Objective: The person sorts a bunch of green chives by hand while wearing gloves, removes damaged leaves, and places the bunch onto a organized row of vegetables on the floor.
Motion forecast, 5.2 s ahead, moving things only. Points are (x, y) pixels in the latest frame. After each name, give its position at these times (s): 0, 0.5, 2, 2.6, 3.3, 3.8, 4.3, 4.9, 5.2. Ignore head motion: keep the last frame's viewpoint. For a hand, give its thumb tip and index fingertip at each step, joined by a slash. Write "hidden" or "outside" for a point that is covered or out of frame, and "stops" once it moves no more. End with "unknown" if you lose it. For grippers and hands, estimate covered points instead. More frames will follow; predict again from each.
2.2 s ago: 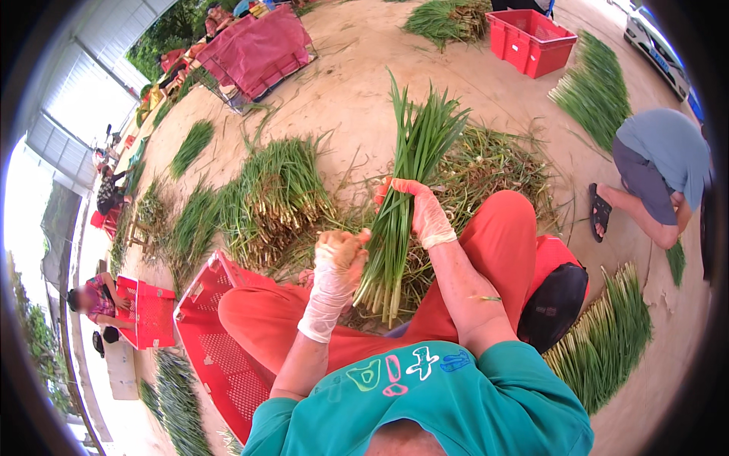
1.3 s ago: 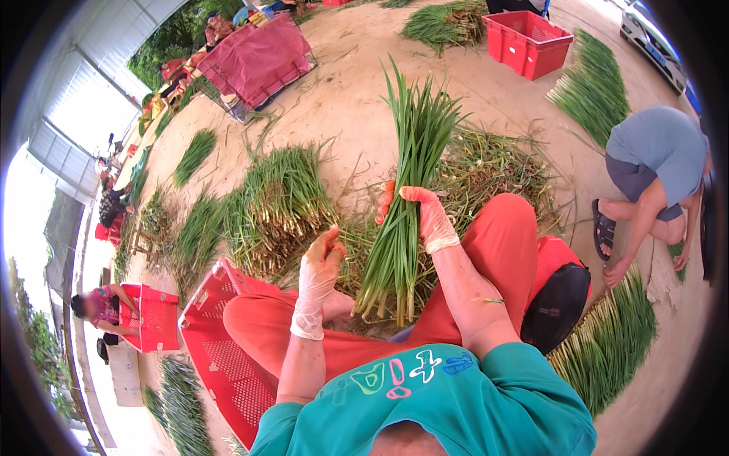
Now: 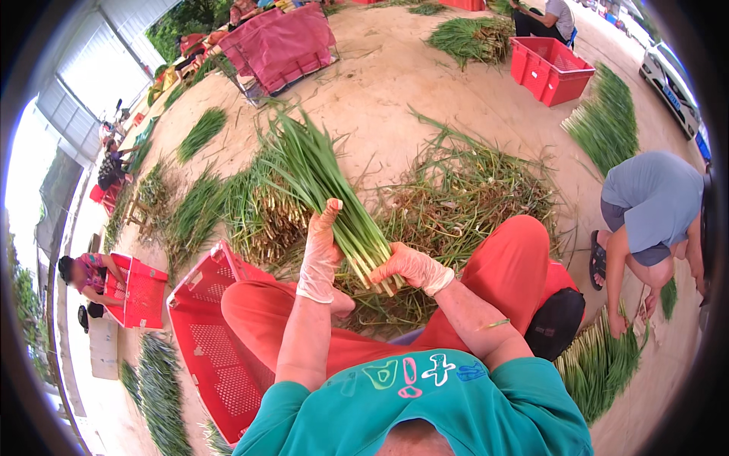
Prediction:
bunch of trimmed green chives: (330, 199) (370, 208) (356, 230) (411, 203) (437, 202) stops
left hand: (335, 201)/(342, 197) (345, 217)/(349, 217) (364, 262)/(375, 255) (390, 290)/(396, 267) (326, 248)/(333, 230) (308, 242)/(326, 236) (325, 242)/(342, 234) (373, 260)/(372, 255) (378, 258)/(379, 252)
right hand: (372, 279)/(364, 266) (380, 275)/(368, 257) (383, 240)/(378, 246) (408, 231)/(381, 204) (440, 206)/(424, 171) (458, 194)/(445, 163) (456, 194)/(444, 167) (436, 198)/(428, 179) (436, 196)/(425, 182)

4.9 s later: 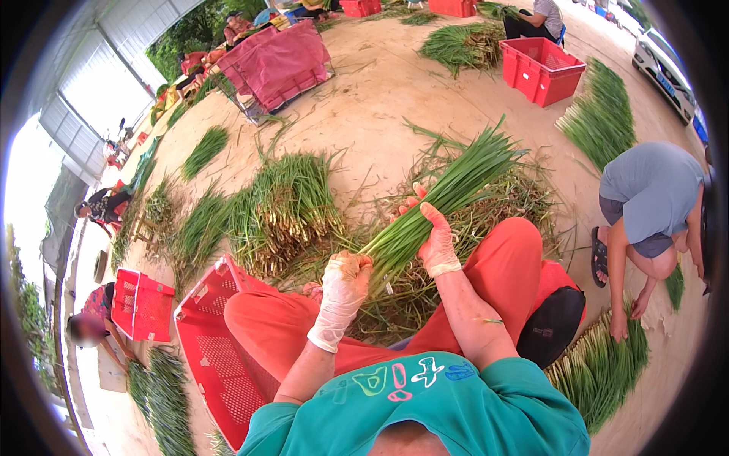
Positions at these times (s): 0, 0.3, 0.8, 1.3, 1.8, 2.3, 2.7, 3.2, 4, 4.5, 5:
bunch of trimmed green chives: (433, 207) (429, 208) (431, 210) (472, 188) (434, 206) (370, 224) (398, 237) (430, 205) (439, 197) (439, 206) (435, 206)
left hand: (368, 268)/(366, 263) (372, 265)/(373, 260) (370, 267)/(370, 257) (326, 312)/(325, 307) (405, 284)/(379, 236) (371, 274)/(387, 258) (355, 266)/(399, 276) (337, 258)/(359, 253) (387, 271)/(385, 263) (387, 289)/(386, 282) (390, 289)/(387, 285)
right hand: (425, 205)/(418, 188) (426, 204)/(416, 191) (420, 203)/(415, 192) (474, 180)/(471, 160) (414, 209)/(414, 206) (411, 214)/(404, 216) (423, 213)/(385, 199) (424, 207)/(415, 181) (417, 207)/(419, 189) (427, 199)/(429, 188) (425, 200)/(425, 193)

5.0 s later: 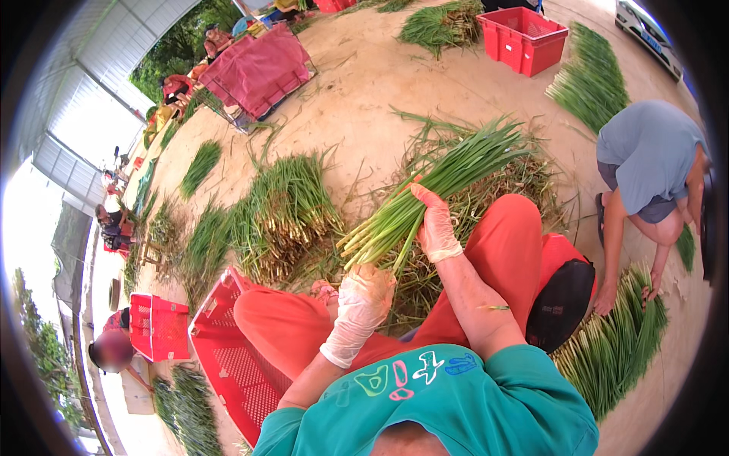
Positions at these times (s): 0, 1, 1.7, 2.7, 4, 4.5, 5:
bunch of trimmed green chives: (424, 192) (414, 198) (409, 211) (428, 188) (417, 188) (421, 190) (415, 191)
left hand: (389, 281)/(384, 278) (362, 272)/(365, 278) (363, 260)/(369, 263) (348, 283)/(350, 272) (357, 274)/(356, 270) (341, 277)/(339, 275) (358, 274)/(357, 270)
right hand: (413, 187)/(413, 180) (407, 193)/(405, 183) (402, 201)/(400, 198) (412, 195)/(410, 176) (406, 197)/(405, 179) (406, 198)/(403, 180) (397, 208)/(394, 187)

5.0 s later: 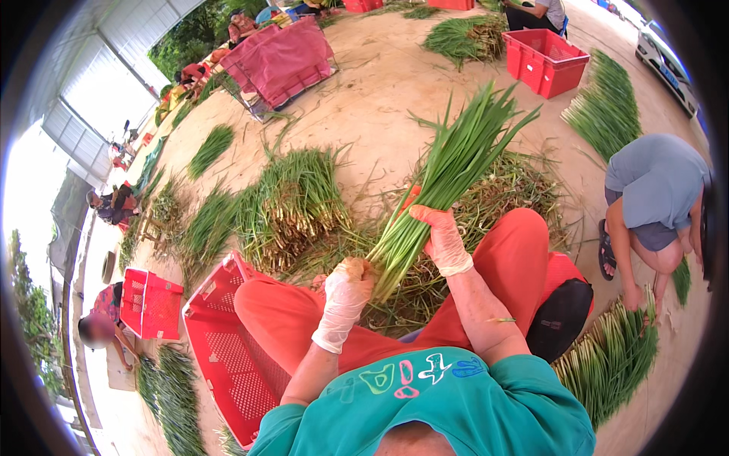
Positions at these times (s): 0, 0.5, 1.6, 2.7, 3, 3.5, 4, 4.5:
bunch of trimmed green chives: (433, 196) (439, 197) (449, 198) (634, 188) (675, 308) (597, 385) (578, 385) hidden
left hand: (367, 271)/(366, 268) (367, 282)/(365, 279) (342, 272)/(351, 273) (396, 256)/(394, 263) (423, 251)/(420, 253) (447, 255)/(439, 258) (449, 249)/(440, 251) (462, 246)/(451, 248)
right hand: (416, 210)/(414, 190) (427, 203)/(424, 183) (438, 199)/(433, 182) (612, 203)/(614, 157) (674, 299)/(686, 285) (610, 379)/(611, 378) (588, 380)/(578, 388) (602, 342)/(602, 344)

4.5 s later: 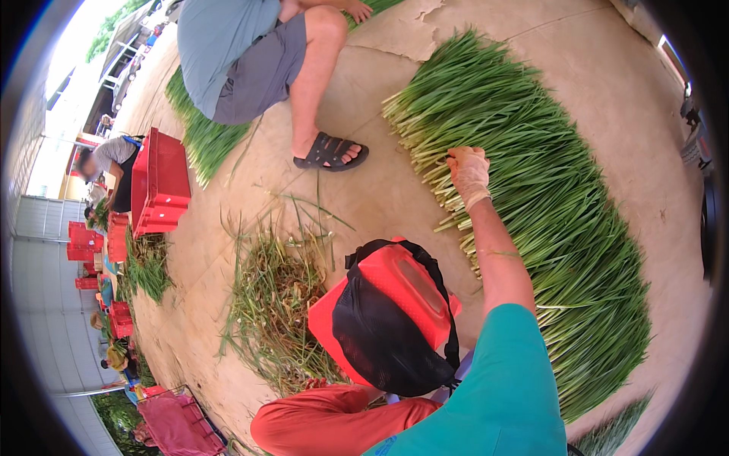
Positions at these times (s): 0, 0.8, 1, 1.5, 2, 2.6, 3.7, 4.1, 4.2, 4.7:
left hand: (309, 415)/(313, 418) (309, 419)/(313, 422) (310, 416)/(314, 420) (312, 416)/(316, 419) (341, 441)/(344, 442) (380, 433)/(383, 434) outside outside (325, 455)/(322, 455) outside
right hand: (447, 161)/(450, 156) (478, 150)/(474, 152) (472, 144)/(464, 145) (206, 327)/(199, 320) (243, 431)/(232, 430) (277, 450)/(272, 447) (363, 401)/(362, 399) (356, 403)/(357, 400) stops

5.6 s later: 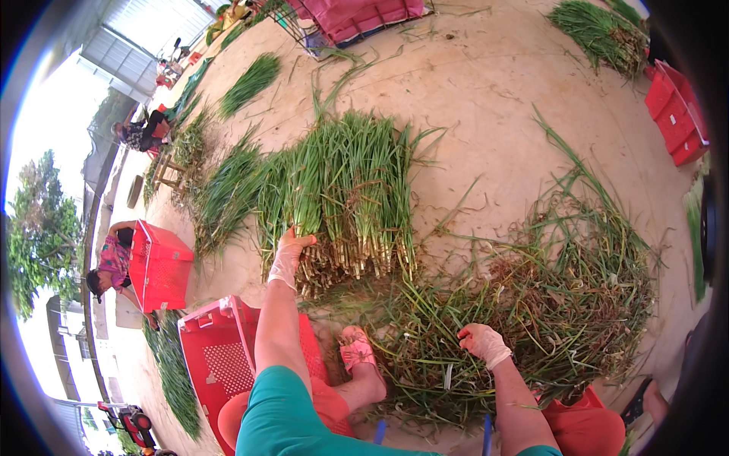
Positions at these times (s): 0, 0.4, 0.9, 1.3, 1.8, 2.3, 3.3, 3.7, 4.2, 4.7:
bunch of untrimmed green chives: (305, 203) (305, 201) (276, 190) (293, 208) (305, 220) (247, 181) (507, 354) (567, 333) (507, 335) (589, 328)
left hand: (313, 235)/(301, 224) (313, 246)/(293, 227) (262, 226)/(258, 217) (299, 250)/(292, 243) (329, 258)/(327, 259) (245, 225)/(247, 224) (377, 401)/(414, 375) (425, 419)/(434, 377) (501, 367)/(510, 346) (530, 373)/(550, 319)
right hand: (462, 345)/(461, 337) (461, 345)/(461, 336) (461, 343)/(461, 335) (464, 352)/(465, 341) (466, 351)/(467, 340) (465, 347)/(465, 338) (536, 353)/(507, 327) (514, 369)/(533, 330) (471, 368)/(491, 319) (562, 331)/(577, 303)

